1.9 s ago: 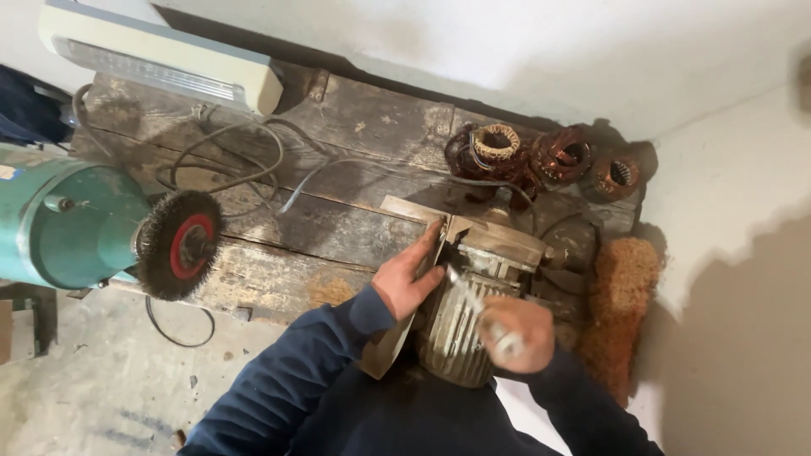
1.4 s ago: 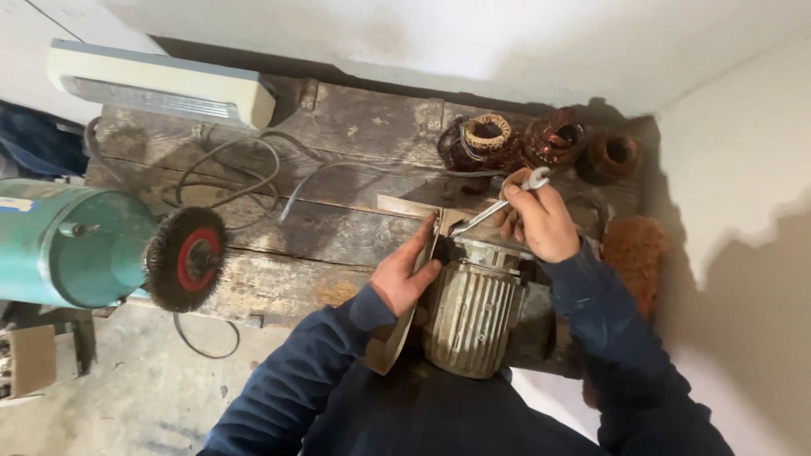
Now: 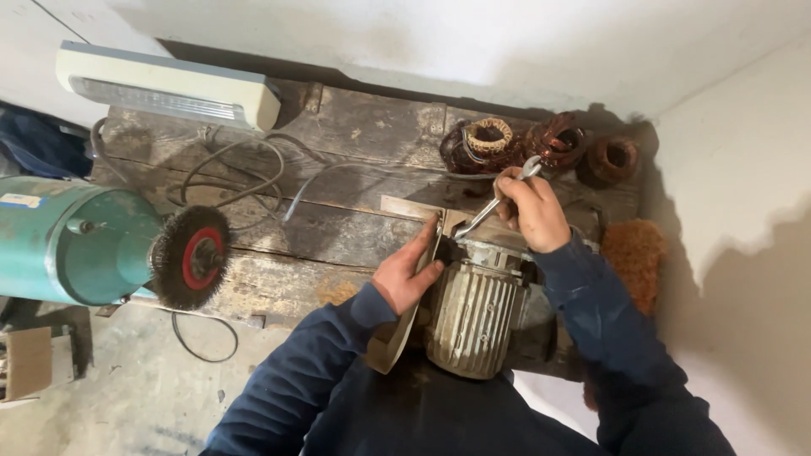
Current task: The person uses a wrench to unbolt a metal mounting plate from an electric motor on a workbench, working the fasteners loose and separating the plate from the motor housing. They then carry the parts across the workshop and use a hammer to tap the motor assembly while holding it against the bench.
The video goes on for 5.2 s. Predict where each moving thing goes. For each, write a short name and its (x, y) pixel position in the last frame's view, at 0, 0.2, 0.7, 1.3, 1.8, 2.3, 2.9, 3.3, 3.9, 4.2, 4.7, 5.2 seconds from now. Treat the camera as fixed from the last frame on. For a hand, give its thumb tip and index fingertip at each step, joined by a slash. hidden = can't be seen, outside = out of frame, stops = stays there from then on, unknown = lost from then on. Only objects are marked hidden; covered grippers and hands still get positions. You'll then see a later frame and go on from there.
silver combination wrench: (498, 200) (498, 217) (468, 281) (501, 206) (475, 272) (463, 292) (498, 206) (492, 203) (494, 227) (456, 276) (529, 238) (500, 206)
right hand: (508, 179)/(502, 195) (506, 204)/(498, 218) (456, 316)/(461, 305) (514, 185)/(508, 202) (475, 282)/(477, 274) (451, 313)/(470, 310) (499, 188)/(494, 203) (494, 184)/(488, 199) (493, 218)/(489, 231) (455, 303)/(456, 302) (547, 227)/(538, 245) (504, 182)/(499, 206)

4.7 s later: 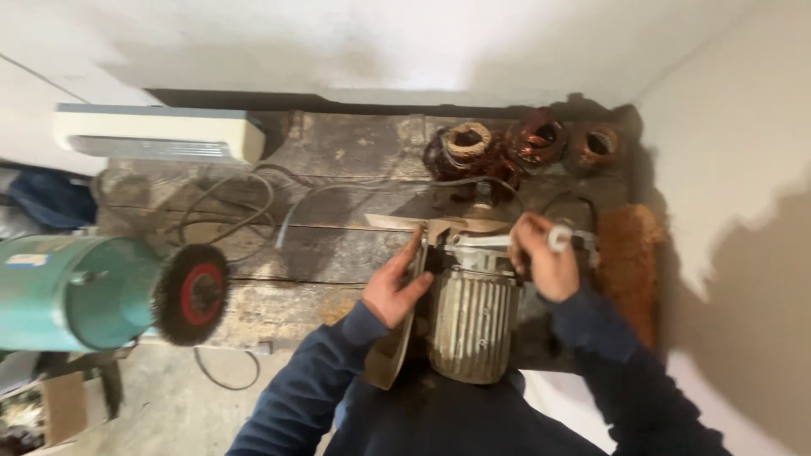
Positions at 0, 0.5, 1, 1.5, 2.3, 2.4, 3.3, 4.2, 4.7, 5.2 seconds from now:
silver combination wrench: (507, 239) (474, 212) (455, 288) (467, 323) (480, 214) (482, 218) (500, 263) (474, 263) (442, 293) (484, 251)
right hand: (522, 226)/(517, 244) (474, 188)/(474, 212) (444, 302)/(444, 300) (454, 339)/(471, 337) (482, 192)/(484, 209) (487, 196)/(485, 210) (514, 260)/(512, 270) (477, 269)/(478, 270) (437, 322)/(437, 317) (490, 247)/(487, 259)

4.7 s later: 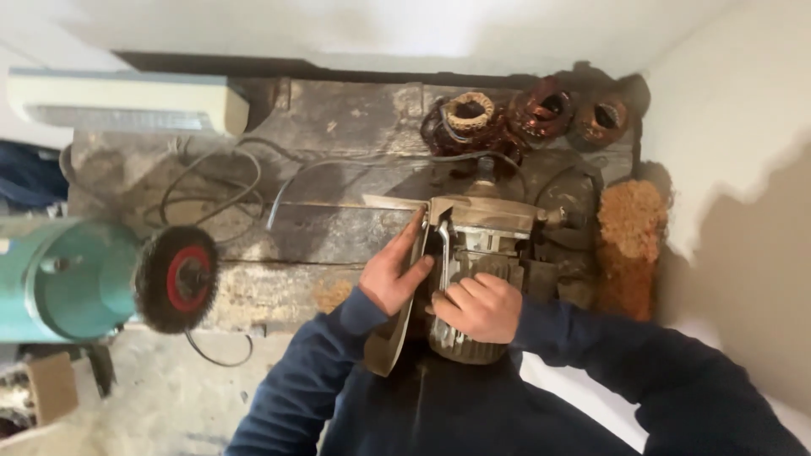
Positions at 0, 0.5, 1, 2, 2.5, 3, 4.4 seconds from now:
silver combination wrench: (446, 272) (490, 228) (485, 203) (520, 187) (552, 214) (350, 285) (309, 282)
bent beige metal mounting plate: (402, 281) (396, 275) (397, 280) (394, 267) (389, 289) (331, 284) (307, 253)
left hand: (428, 262)/(418, 209) (421, 255)/(410, 207) (417, 261)/(408, 197) (421, 259)/(405, 203) (390, 276)/(379, 231) (326, 307)/(319, 248) (285, 289)/(283, 251)
right hand: (441, 303)/(442, 297) (498, 224)/(494, 237) (489, 190)/(487, 199) (549, 165)/(539, 162) (595, 200)/(550, 211) (334, 291)/(352, 253) (319, 291)/(321, 298)

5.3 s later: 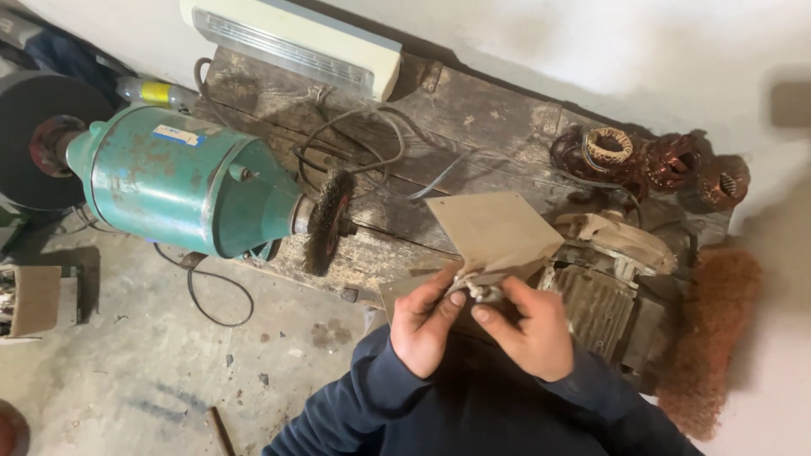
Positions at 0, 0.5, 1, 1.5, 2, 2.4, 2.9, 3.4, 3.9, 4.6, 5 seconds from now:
silver combination wrench: (485, 293) (487, 311) (472, 308) (468, 312) (478, 329) (486, 316) (468, 311) (479, 308) (475, 304) (467, 276) (473, 287)
bent beige metal mounting plate: (482, 251) (473, 251) (477, 253) (484, 263) (499, 272) (502, 262) (484, 246) (490, 245) (487, 246) (485, 233) (485, 237)
left hand: (461, 297)/(461, 265) (455, 305)/(454, 275) (456, 308)/(457, 277) (452, 305)/(455, 275) (447, 324)/(466, 294) (470, 328)/(485, 289) (450, 297)/(469, 284) (457, 289)/(468, 278) (456, 299)/(463, 281) (448, 270)/(454, 256) (448, 279)/(458, 269)
right hand: (483, 308)/(486, 293) (489, 314)/(477, 302) (477, 306)/(466, 312) (469, 312)/(463, 308) (480, 331)/(472, 335) (494, 319)/(478, 323) (477, 309)/(469, 312) (484, 312)/(476, 306) (483, 304)/(470, 308) (466, 282)/(469, 282) (462, 294)/(478, 290)

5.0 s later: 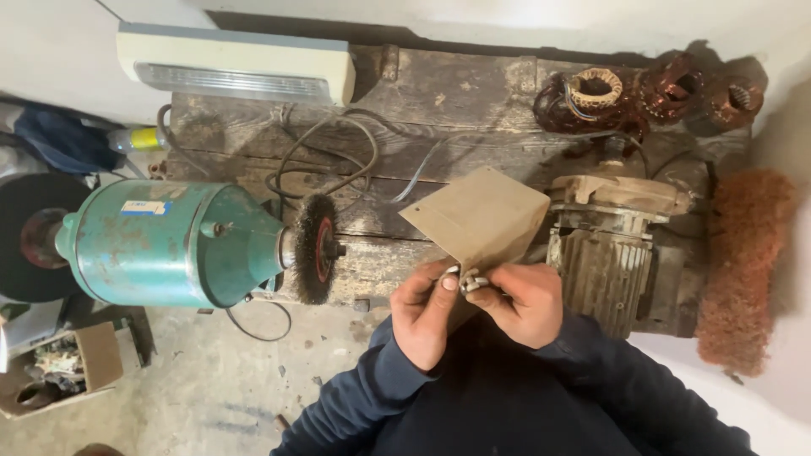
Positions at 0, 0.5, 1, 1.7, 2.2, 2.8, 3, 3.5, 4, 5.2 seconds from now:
silver combination wrench: (475, 284) (516, 283) (507, 288) (620, 280) (558, 199) (522, 244) (516, 267) (533, 317) (539, 316) (506, 363)
bent beige metal mounting plate: (478, 228) (483, 235) (483, 235) (517, 249) (441, 200) (457, 196) (455, 224) (450, 293) (441, 294) (435, 294)
left hand: (449, 280)/(457, 266) (466, 285)/(471, 259) (472, 287)/(483, 267) (499, 302)/(505, 289) (476, 264)/(468, 237) (474, 254)/(476, 238) (475, 286)/(470, 269) (501, 324)/(509, 307) (466, 330)/(469, 307) (465, 373)/(464, 344)
right hand: (465, 294)/(481, 285) (516, 286)/(511, 290) (501, 288)/(512, 292) (549, 316)/(561, 299) (517, 229)/(535, 223) (510, 266)/(501, 247) (507, 279)/(503, 299) (517, 316)/(519, 318) (523, 323)/(527, 336) (504, 343)/(497, 348)

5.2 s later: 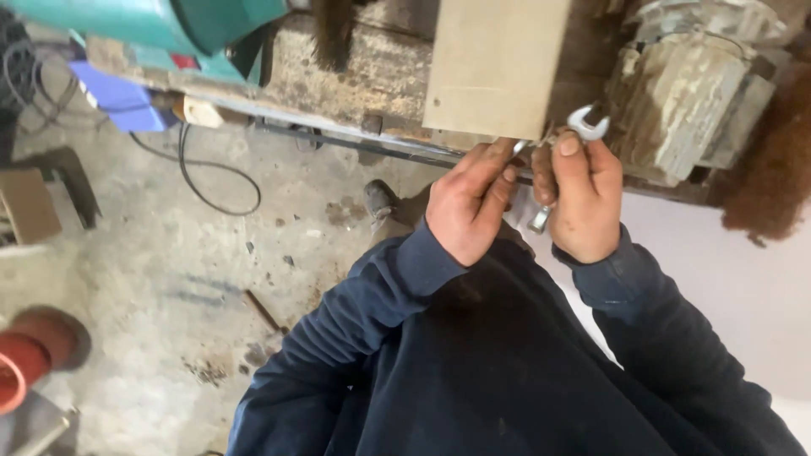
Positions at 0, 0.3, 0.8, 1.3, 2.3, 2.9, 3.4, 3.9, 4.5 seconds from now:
silver combination wrench: (565, 165) (567, 131) (574, 133) (588, 143) (568, 189) (640, 187) (643, 191) (494, 172) (493, 167)
bent beige metal mounting plate: (494, 66) (500, 54) (519, 36) (514, 51) (492, 63) (509, 60) (509, 46) (518, 57) (527, 64)
left hand: (512, 174)/(516, 140) (509, 162)/(513, 135) (533, 156)/(534, 133) (542, 159)/(539, 153) (503, 169)/(503, 154) (503, 163)/(503, 153) (472, 143)/(474, 144) (483, 151)/(483, 141) (487, 147)/(486, 142)
right hand: (572, 136)/(555, 149) (560, 134)/(551, 148) (560, 146)/(553, 129) (585, 151)/(583, 134) (537, 175)/(544, 153) (617, 196)/(601, 197) (677, 219)/(668, 181) (500, 191)/(483, 193) (498, 178)/(484, 181)

